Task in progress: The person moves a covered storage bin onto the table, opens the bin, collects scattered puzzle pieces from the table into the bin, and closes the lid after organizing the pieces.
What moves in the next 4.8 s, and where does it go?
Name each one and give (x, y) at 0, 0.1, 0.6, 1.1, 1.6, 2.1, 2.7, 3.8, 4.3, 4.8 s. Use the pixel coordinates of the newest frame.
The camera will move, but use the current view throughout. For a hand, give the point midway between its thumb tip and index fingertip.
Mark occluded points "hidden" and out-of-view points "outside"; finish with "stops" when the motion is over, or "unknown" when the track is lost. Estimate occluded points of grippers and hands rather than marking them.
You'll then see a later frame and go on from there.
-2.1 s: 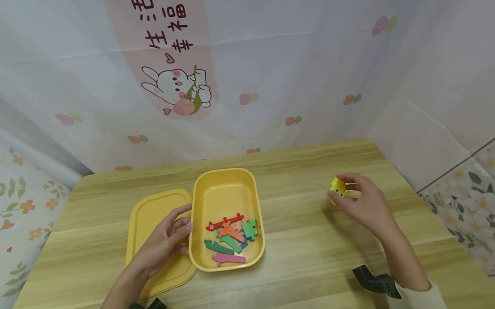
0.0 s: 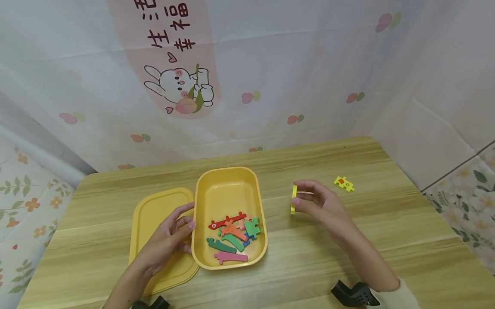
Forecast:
yellow chick puzzle piece: (294, 199) (292, 200) (280, 207) (274, 212) (266, 217) (260, 220) (252, 229) (240, 249) stops
right hand: (297, 194) (295, 195) (282, 202) (275, 205) (267, 212) (261, 219) (250, 232) (267, 214) (287, 197) (309, 187)

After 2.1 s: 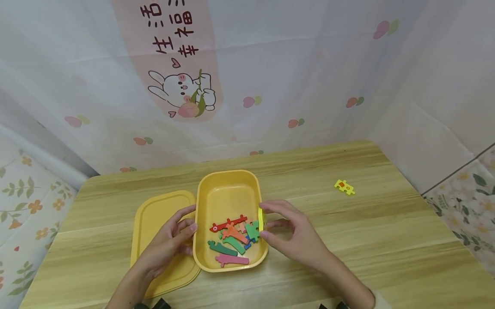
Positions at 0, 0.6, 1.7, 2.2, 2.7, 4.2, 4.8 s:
yellow chick puzzle piece: (261, 222) (253, 231) (241, 251) stops
right hand: (262, 221) (251, 234) (268, 216) (288, 199) (309, 190) (331, 185) (335, 188)

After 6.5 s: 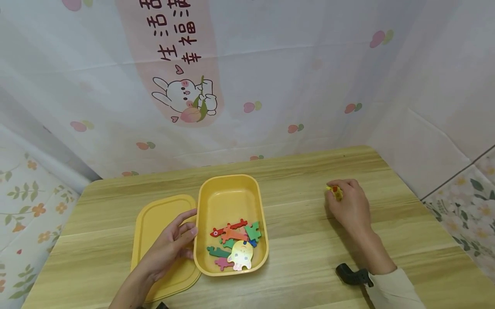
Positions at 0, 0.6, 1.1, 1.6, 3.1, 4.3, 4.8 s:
small yellow puzzle piece with red spots: (335, 191) (325, 193) (315, 196) (309, 197) (283, 207) (263, 224) (255, 229)
right hand: (331, 190) (323, 191) (316, 190) (311, 190) (286, 200) (263, 219) (255, 230)

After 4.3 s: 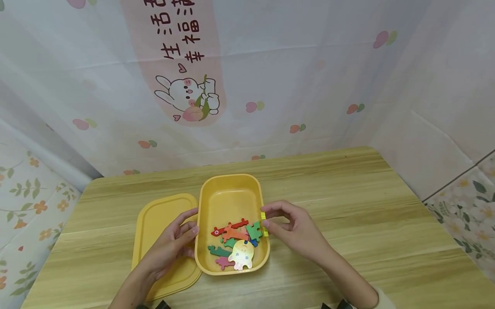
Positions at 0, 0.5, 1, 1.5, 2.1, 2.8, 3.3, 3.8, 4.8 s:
small yellow puzzle piece with red spots: (265, 224) (256, 229) (253, 238) (247, 246) (251, 244) stops
left hand: (201, 219) (201, 219) (201, 219) (202, 220) (201, 220) (200, 219) (187, 225) (167, 225) (138, 228)
right hand: (264, 219) (257, 230) (250, 242) (249, 244) (261, 222) (265, 216) stops

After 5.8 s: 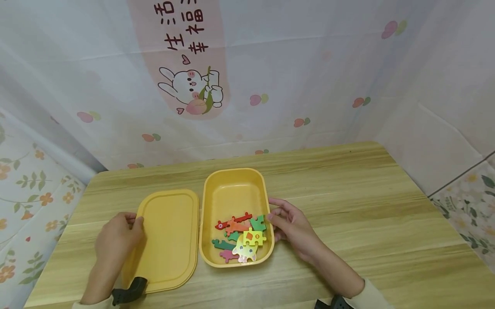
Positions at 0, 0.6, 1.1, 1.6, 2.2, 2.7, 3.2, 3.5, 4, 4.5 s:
yellow bin lid: (164, 239) (168, 236) (170, 236) (164, 232) (157, 229) (162, 228) (168, 226) (175, 228) (185, 229) (194, 230)
left hand: (139, 218) (143, 214) (145, 215) (136, 213) (129, 213) unknown

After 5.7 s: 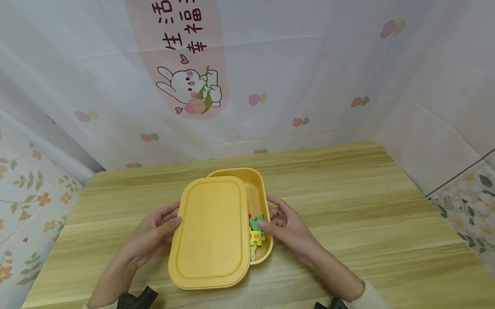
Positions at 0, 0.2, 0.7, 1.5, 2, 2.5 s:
yellow bin lid: (211, 231) (215, 232) (227, 228) (234, 223) (233, 218) (233, 216)
left hand: (184, 211) (188, 212) (196, 214) (204, 213) (205, 218) (203, 212)

